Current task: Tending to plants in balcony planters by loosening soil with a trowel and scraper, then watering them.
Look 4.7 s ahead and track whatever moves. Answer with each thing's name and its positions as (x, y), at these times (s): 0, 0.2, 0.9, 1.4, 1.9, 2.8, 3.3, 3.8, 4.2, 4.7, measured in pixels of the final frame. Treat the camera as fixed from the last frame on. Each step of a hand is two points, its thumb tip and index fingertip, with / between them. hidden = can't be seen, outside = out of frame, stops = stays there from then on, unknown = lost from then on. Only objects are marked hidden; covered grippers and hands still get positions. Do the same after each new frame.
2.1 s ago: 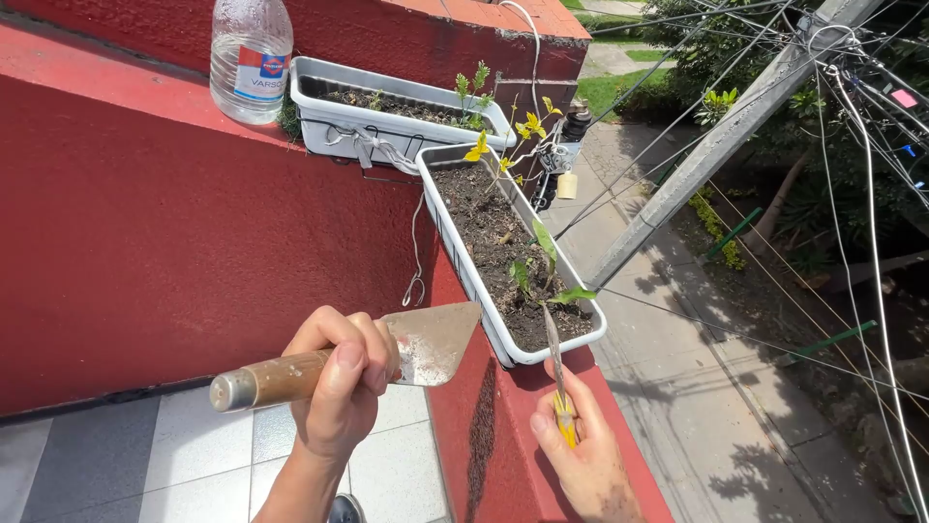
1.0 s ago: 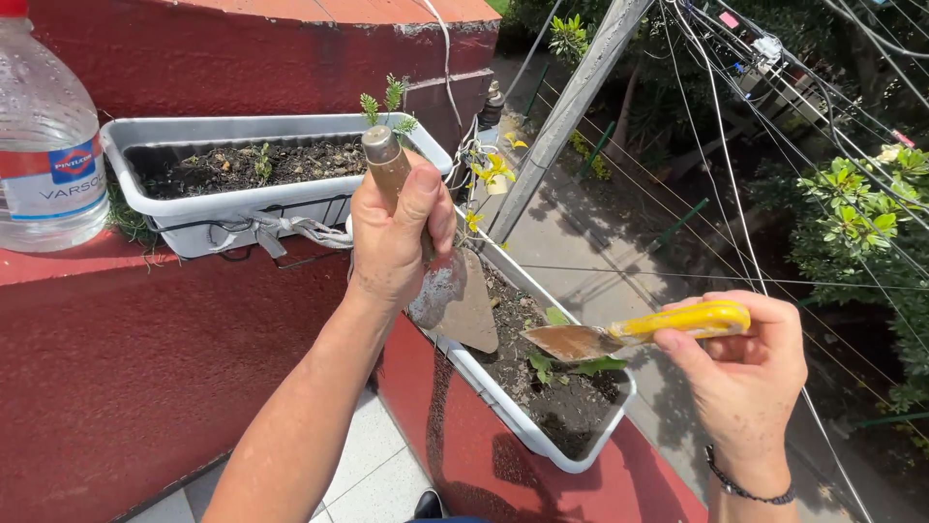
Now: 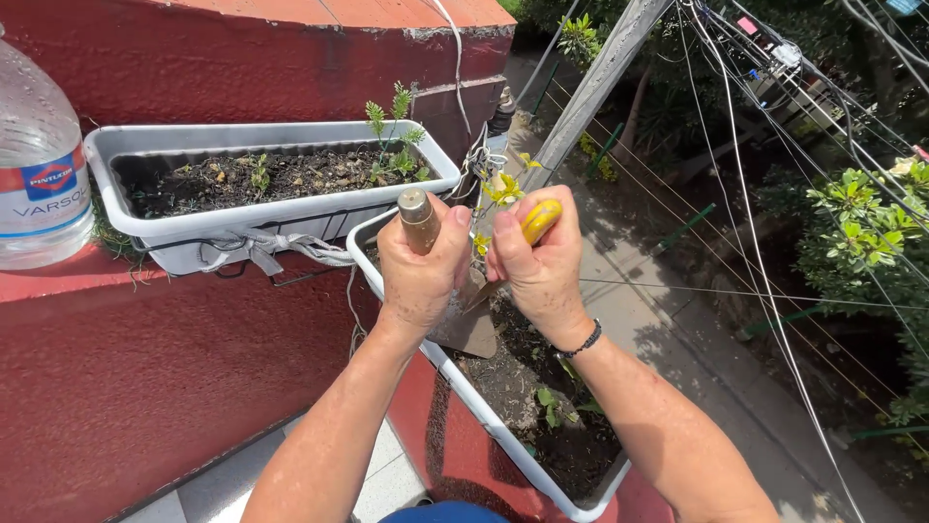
wooden-handled metal trowel: (443, 283) (439, 284) (407, 385) (474, 430) (518, 518) (486, 492) (444, 418) (437, 416) (440, 426) (421, 418)
yellow-handled scraper: (508, 267) (506, 266) (549, 307) (722, 440) outside (555, 497) (501, 417) (499, 427) (488, 402) (466, 401)
left hand: (467, 206)/(467, 245) (459, 213)/(460, 248) (423, 356)/(391, 360) (502, 515)/(476, 477) outside outside (502, 493)/(475, 519) (495, 513)/outside outside (475, 509)/(431, 509)
right hand: (500, 211)/(518, 221) (502, 214)/(519, 222) (583, 247)/(547, 242) outside/(820, 508) outside outside (575, 520)/(517, 496) (534, 517)/(510, 496) (511, 463)/(492, 455) (488, 457)/(476, 450)

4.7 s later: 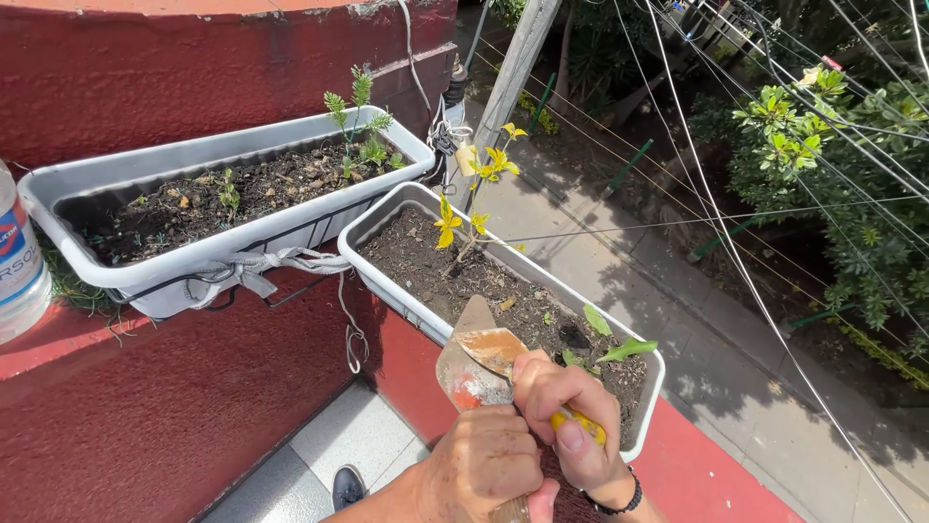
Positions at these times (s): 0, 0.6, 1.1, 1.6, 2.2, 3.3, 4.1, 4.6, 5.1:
wooden-handled metal trowel: (476, 404) (470, 388) (469, 385) (452, 377) (452, 394) (443, 373) (402, 342) (376, 305) (400, 292)
yellow-handled scraper: (525, 378) (517, 337) (522, 336) (505, 351) (500, 347) (525, 371) (518, 347) (520, 347) (538, 279)
left hand: (555, 475)/(507, 485) (538, 473)/(491, 475) (542, 466)/(492, 473) (526, 451)/(477, 463) (535, 484)/(485, 477) (499, 436)/(479, 431) (413, 347)/(397, 339) (369, 265)/(363, 296) (414, 258)/(403, 297)
right hand: (567, 426)/(542, 421) (548, 374)/(527, 372) (556, 368)/(533, 364) (541, 381)/(524, 383) (535, 377)/(516, 375) (621, 433)/(568, 408) (443, 356)/(440, 371) (432, 369)/(452, 353) (622, 249)/(565, 233)

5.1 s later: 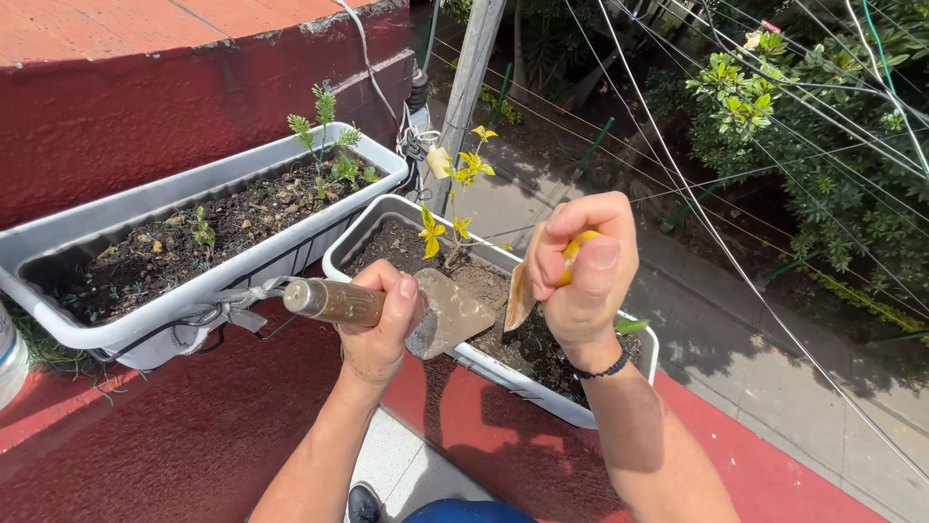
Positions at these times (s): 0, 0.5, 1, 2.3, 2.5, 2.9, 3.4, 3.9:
wooden-handled metal trowel: (401, 309) (406, 315) (379, 318) (399, 318) (394, 314) (389, 321) (373, 320) (365, 331)
yellow-handled scraper: (539, 280) (498, 295) (534, 356) (488, 368) (482, 364) (482, 360) (450, 368) (445, 346)
left hand: (411, 274)/(405, 313) (414, 273)/(422, 312) (373, 280)/(371, 315) (389, 284)/(383, 315) (388, 279)/(381, 308) (390, 294)/(387, 324) (388, 299)/(381, 328) (373, 319)/(370, 343)
right hand: (617, 243)/(557, 231) (526, 277)/(485, 291) (562, 388)/(579, 385) (510, 407)/(498, 381) (504, 406)/(497, 377) (506, 400)/(495, 372) (473, 421)/(465, 375) (457, 386)/(456, 344)

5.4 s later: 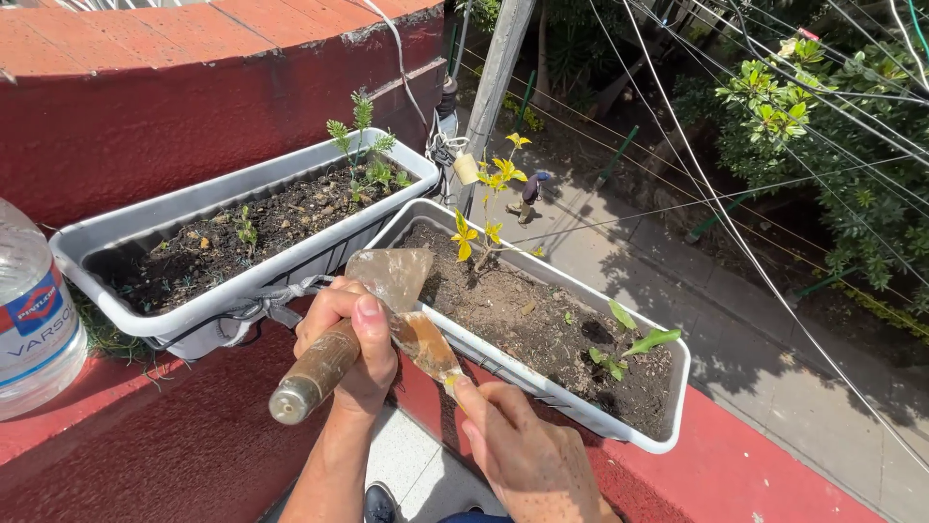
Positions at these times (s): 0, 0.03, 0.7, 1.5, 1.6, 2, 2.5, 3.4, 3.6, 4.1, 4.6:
wooden-handled metal trowel: (364, 315) (363, 314) (355, 302) (379, 327) (375, 312) (374, 319) (319, 278) (437, 332) (464, 332) (483, 401) (361, 325)
yellow-handled scraper: (447, 375) (449, 374) (446, 367) (473, 318) (462, 342) (491, 310) (521, 350) (595, 340) (629, 337) (634, 292) (425, 185)
left hand: (370, 303)/(369, 324) (371, 303)/(370, 326) (353, 281)/(353, 309) (390, 300)/(381, 328) (382, 295)/(378, 318) (379, 293)/(377, 319) (286, 253)/(290, 260) (409, 328)/(430, 321) (442, 344)/(447, 326) outside/(462, 415) (369, 344)/(385, 329)
right hand: (475, 429)/(462, 379) (474, 423)/(462, 376) (462, 417)/(456, 374) (488, 358)/(483, 325) (474, 394)/(472, 347) (526, 346)/(515, 334) (542, 389)/(534, 345) (525, 362)/(528, 367) (548, 352)/(561, 355) (558, 346)/(571, 340) (420, 239)/(430, 232)

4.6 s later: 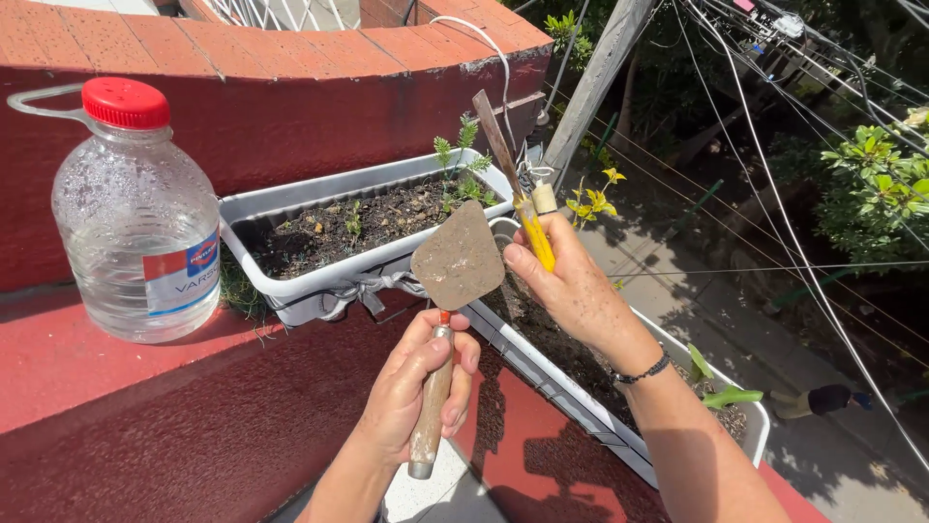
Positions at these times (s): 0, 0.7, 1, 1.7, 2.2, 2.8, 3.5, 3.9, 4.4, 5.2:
wooden-handled metal trowel: (444, 320) (418, 262) (412, 258) (416, 250) (416, 249) (415, 250) (414, 249) (417, 250) (415, 250) (409, 242)
yellow-handled scraper: (523, 203) (467, 242) (448, 229) (428, 211) (436, 205) (402, 210) (418, 207) (418, 202) (413, 206) (422, 203)
left hand: (449, 338)/(464, 328) (441, 271)/(437, 270) (434, 262)/(429, 274) (428, 246)/(435, 258) (425, 246)/(434, 265) (428, 247)/(431, 258) (427, 244)/(429, 259) (427, 245)/(434, 256) (426, 243)/(431, 257) (423, 238)/(425, 252)
right hand: (510, 251)/(518, 247) (484, 260)/(482, 239) (462, 240)/(461, 223) (443, 216)/(443, 218) (452, 209)/(454, 205) (416, 215)/(421, 212) (424, 208)/(430, 202) (426, 201)/(432, 204) (423, 205)/(432, 204) (434, 205)/(438, 210)

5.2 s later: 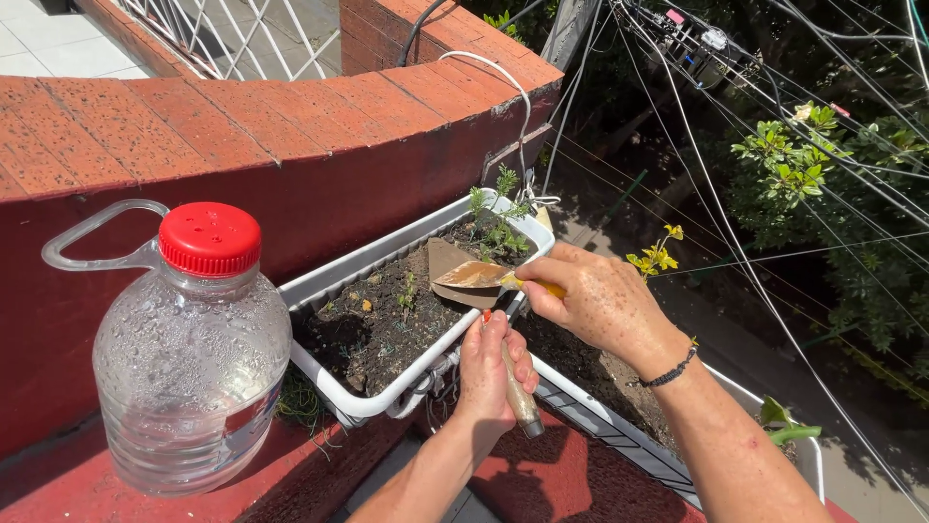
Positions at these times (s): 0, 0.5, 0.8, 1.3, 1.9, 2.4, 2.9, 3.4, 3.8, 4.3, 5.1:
wooden-handled metal trowel: (486, 317) (487, 323) (487, 323) (486, 323) (495, 334) (496, 338) (497, 330) (498, 332) (515, 337) (495, 325) (492, 344)
yellow-handled scraper: (508, 279) (488, 267) (491, 258) (496, 265) (491, 255) (529, 299) (558, 286) (538, 293) (537, 274) (524, 289) (583, 309)
left hand: (501, 310)/(506, 326) (507, 318)/(504, 336) (505, 316)/(502, 337) (504, 318)/(499, 335) (514, 327)/(509, 349) (515, 333)/(511, 351) (517, 327)/(508, 347) (524, 328)/(519, 353) (533, 330)/(529, 350) (513, 319)/(510, 343) (514, 346)/(508, 364)
right hand: (528, 283)/(524, 284) (501, 275)/(501, 268) (502, 261)/(505, 257) (511, 269)/(512, 266) (504, 264)/(501, 258) (552, 310)/(545, 299) (582, 299)/(574, 286) (559, 296)/(554, 285) (555, 280)/(552, 273) (547, 301)/(539, 287) (623, 342)/(595, 302)

